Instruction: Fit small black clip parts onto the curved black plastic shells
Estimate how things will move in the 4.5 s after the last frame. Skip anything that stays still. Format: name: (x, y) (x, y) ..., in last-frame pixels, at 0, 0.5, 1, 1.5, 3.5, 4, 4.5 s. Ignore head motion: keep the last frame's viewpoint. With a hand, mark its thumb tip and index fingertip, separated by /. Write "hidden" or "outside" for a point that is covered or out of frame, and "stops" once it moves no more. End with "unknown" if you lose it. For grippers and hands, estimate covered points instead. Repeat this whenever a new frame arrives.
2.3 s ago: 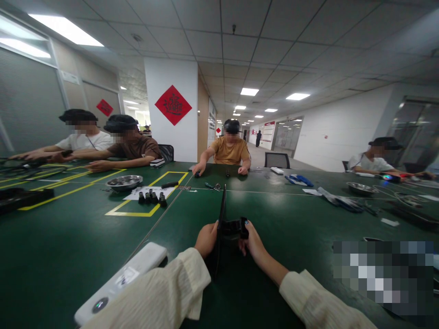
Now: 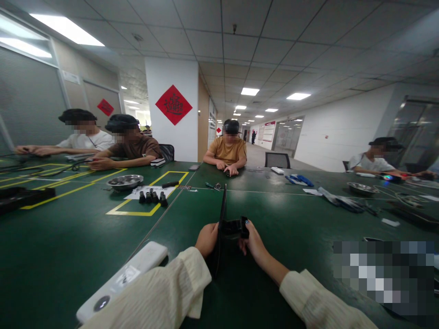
curved black plastic shell with clip bracket: (224, 229) (224, 230) (223, 229) (223, 229) (226, 241) (228, 245) (229, 241)
right hand: (245, 221)/(240, 225) (245, 220)/(240, 225) (245, 221)/(240, 225) (245, 220)/(239, 225) (249, 227)/(250, 214) stops

